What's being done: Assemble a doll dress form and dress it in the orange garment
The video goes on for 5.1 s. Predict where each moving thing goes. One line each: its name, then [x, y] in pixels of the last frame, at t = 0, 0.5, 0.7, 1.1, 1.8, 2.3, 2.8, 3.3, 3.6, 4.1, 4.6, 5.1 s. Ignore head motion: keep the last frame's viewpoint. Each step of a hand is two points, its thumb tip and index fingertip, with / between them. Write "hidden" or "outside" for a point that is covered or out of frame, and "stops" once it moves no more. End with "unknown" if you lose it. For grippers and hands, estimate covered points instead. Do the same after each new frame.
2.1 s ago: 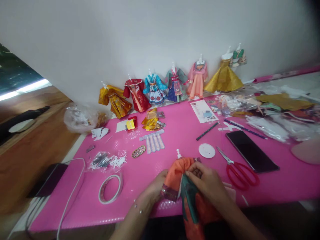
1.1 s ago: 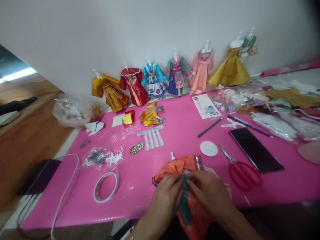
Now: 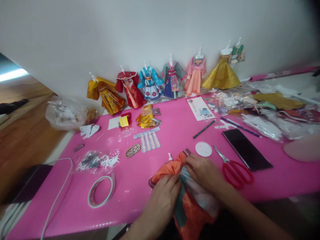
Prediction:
left hand: [180, 193]/[186, 184] [180, 191]/[186, 184] [180, 191]/[184, 183] [181, 192]/[184, 183] [181, 191]/[184, 183] [180, 191]/[185, 183] [177, 190]/[185, 183] [177, 189]/[185, 182] [176, 187]/[183, 181] [176, 187]/[183, 181] [173, 187]/[182, 180] [171, 187]/[179, 179]
right hand: [189, 164]/[186, 166] [193, 167]/[189, 166] [186, 167]/[185, 167] [183, 168]/[184, 170] [183, 168]/[185, 171] [190, 171]/[190, 171] [197, 169]/[196, 170] [192, 168]/[194, 172] [193, 168]/[195, 172] [188, 168]/[190, 168] [198, 168]/[196, 168] [269, 158]/[267, 156]

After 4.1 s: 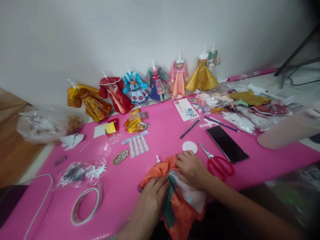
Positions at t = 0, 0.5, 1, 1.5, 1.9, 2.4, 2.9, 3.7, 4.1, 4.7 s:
orange doll garment on white dress form: [175, 190] [176, 188] [175, 185] stops
right hand: [176, 169]/[178, 169] [185, 168]/[183, 168] [246, 150]/[245, 148] [233, 147]/[236, 147] [233, 150]/[235, 146] [234, 151]/[235, 146] [235, 150]/[236, 146] [241, 147]/[237, 148] [240, 154]/[237, 148] [239, 151]/[237, 146]

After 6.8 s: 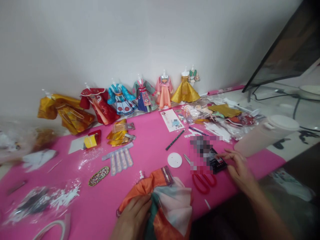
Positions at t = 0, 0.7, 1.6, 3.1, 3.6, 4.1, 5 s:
right hand: [228, 165]/[225, 162] [230, 167]/[227, 164] [239, 171]/[235, 173] [235, 173]/[233, 177] [235, 174]/[232, 177] [230, 167]/[228, 165] [212, 154]/[208, 152]

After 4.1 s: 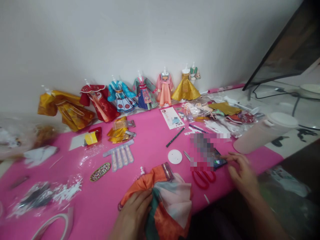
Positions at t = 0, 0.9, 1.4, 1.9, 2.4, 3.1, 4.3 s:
orange doll garment on white dress form: [162, 199] [161, 197] [162, 198] [162, 198] [161, 201] [160, 203] [157, 208]
left hand: [146, 209]/[155, 196] [147, 208]/[155, 197] [145, 209]/[154, 196] [148, 210]/[154, 197] [147, 209]/[154, 196] [150, 205]/[155, 198] [152, 212]/[154, 204]
right hand: [229, 163]/[227, 162] [211, 151]/[208, 148] [219, 153]/[217, 151] [222, 160]/[219, 157] [233, 167]/[234, 166] [186, 198]/[183, 202] [157, 188]/[153, 190]

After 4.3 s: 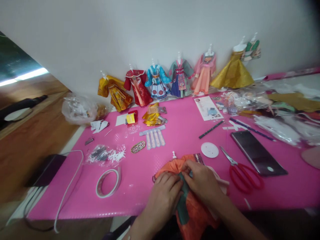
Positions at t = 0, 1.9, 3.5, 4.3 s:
orange doll garment on white dress form: [187, 189] hidden [185, 176] [185, 176]
roll of white tape: [108, 183] [102, 202] hidden outside
left hand: [184, 191]/[186, 185] [117, 200]/[117, 205] unknown

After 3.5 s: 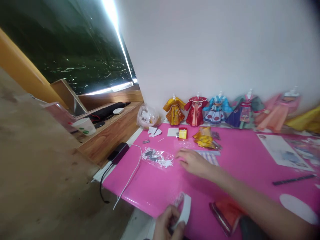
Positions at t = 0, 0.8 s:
right hand: [181, 160]/[175, 161] [245, 225]/[249, 237]

